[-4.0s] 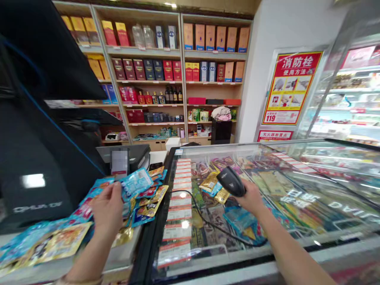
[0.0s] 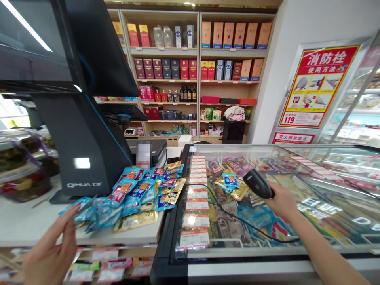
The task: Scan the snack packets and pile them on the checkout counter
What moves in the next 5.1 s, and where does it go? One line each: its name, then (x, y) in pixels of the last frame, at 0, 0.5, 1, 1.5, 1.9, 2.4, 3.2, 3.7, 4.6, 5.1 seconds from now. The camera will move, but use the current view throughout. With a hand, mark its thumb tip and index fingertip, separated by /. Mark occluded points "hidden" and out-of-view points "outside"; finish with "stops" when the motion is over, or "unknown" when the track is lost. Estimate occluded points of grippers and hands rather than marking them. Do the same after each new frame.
black barcode scanner: (258, 184) (259, 184) (244, 188) (238, 191) (237, 192) (246, 185) (290, 172) (281, 172) (270, 173) (243, 190)
gold snack packet: hidden (147, 188) (203, 174) (202, 177) (203, 177) (205, 177) (225, 176) (222, 179) stops
small blue snack packet: hidden hidden hidden hidden hidden hidden hidden (125, 189) (165, 177) (205, 178)
right hand: (264, 194)/(260, 184) (262, 192)/(259, 184) (250, 196)/(244, 188) (242, 202)/(239, 195) (242, 202)/(240, 198) (249, 195)/(247, 187) (286, 181)/(291, 179) (277, 182)/(283, 178) (270, 184)/(271, 178) (250, 199)/(244, 188)

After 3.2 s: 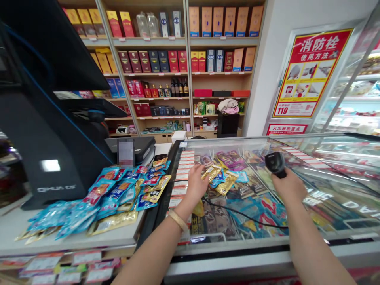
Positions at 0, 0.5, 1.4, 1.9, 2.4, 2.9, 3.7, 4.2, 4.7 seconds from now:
black barcode scanner: (275, 164) (267, 165) (255, 167) (226, 186) (223, 191) (223, 191) (274, 161) (271, 164) (266, 164)
small blue snack packet: hidden (98, 192) (142, 177) (188, 175) (189, 177) (190, 176) (211, 169) (212, 175) (212, 175)
left hand: (206, 177)/(206, 167) (107, 190)/(95, 188) (136, 181)/(142, 176) (190, 177)/(186, 177) (189, 179)/(187, 176) (190, 180)/(188, 178) (209, 174)/(206, 164) (200, 174)/(198, 163) (110, 179)/(101, 179)
right hand: (271, 173)/(277, 171) (263, 175)/(269, 171) (255, 178)/(257, 172) (234, 194)/(227, 183) (230, 199)/(224, 190) (231, 200)/(226, 193) (271, 170)/(275, 168) (267, 173)/(273, 167) (263, 174)/(269, 168)

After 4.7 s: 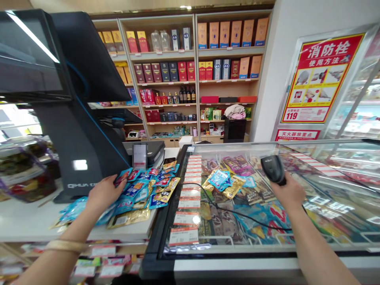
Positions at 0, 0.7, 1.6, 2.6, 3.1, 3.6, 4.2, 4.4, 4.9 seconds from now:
black barcode scanner: (274, 169) (264, 171) (234, 189) (269, 170) (276, 169) (284, 169) (257, 174) (256, 174) (248, 177)
small blue snack packet: (122, 177) hidden (208, 178) (221, 176) (232, 177) (234, 181) stops
gold snack packet: hidden hidden hidden hidden (125, 177) (125, 177) (124, 177) (121, 169) (186, 166)
right hand: (270, 178)/(277, 173) (263, 180)/(266, 173) (241, 199)/(234, 188) (266, 179)/(269, 173) unknown

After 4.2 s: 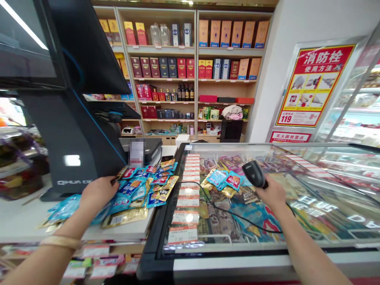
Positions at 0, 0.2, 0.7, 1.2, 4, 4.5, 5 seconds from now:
black barcode scanner: (255, 174) (254, 174) (247, 177) (233, 185) (279, 170) (265, 170) (237, 185)
gold snack packet: (121, 174) (118, 165) (187, 164) (207, 173) (228, 174) stops
small blue snack packet: hidden hidden hidden hidden hidden (181, 160) (199, 173)
left hand: (118, 181)/(117, 185) (109, 174)/(110, 178) (183, 171)/(181, 169) (204, 181)/(201, 176) unknown
right hand: (255, 184)/(258, 177) (254, 184)/(256, 177) (247, 185)/(247, 179) (238, 196)/(234, 188) (274, 179)/(281, 177) (262, 178)/(265, 174) (241, 193)/(238, 184)

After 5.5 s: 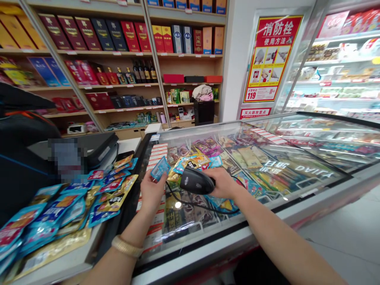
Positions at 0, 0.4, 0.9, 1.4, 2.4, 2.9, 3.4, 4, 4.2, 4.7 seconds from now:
black barcode scanner: (197, 181) (196, 182) (197, 180) (247, 138) (246, 145) (228, 153) (224, 154) (199, 176) (193, 183) (192, 186)
small blue snack packet: (160, 169) (160, 169) (160, 169) (178, 159) (188, 163) stops
small blue snack packet: hidden hidden hidden hidden (13, 227) outside (19, 191) (151, 167) stops
left hand: (167, 172)/(161, 170) (168, 172)/(162, 170) (167, 173)/(162, 170) (175, 165)/(175, 161) (20, 223)/(4, 223) outside (3, 209)/outside (159, 171)/(154, 169) (161, 173)/(156, 169) (163, 173)/(156, 171)
right hand: (203, 190)/(201, 184) (203, 190)/(199, 185) (203, 188)/(200, 183) (245, 148)/(250, 144) (241, 153)/(246, 151) (228, 161)/(231, 154) (224, 162)/(226, 157) (203, 186)/(199, 179) (199, 192)/(196, 188) (198, 195)/(194, 190)

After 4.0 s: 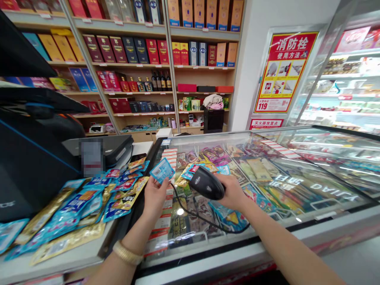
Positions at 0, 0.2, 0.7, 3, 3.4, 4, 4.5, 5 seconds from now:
black barcode scanner: (207, 184) (201, 191) (199, 194) hidden (248, 159) (229, 168) (207, 189) (204, 192)
small blue snack packet: (163, 171) (164, 172) (165, 173) (198, 169) stops
gold snack packet: (45, 214) (45, 214) (45, 214) (57, 205) (23, 189) (134, 177) (168, 174) (170, 175)
left hand: (170, 175)/(164, 173) (171, 177)/(166, 173) (173, 178)/(167, 175) (51, 217)/(50, 215) (13, 208)/(15, 207) (134, 171)/(150, 167) (159, 168)/(175, 169) (161, 169)/(176, 169)
right hand: (210, 194)/(207, 187) (206, 200)/(204, 196) (205, 203)/(202, 197) unknown

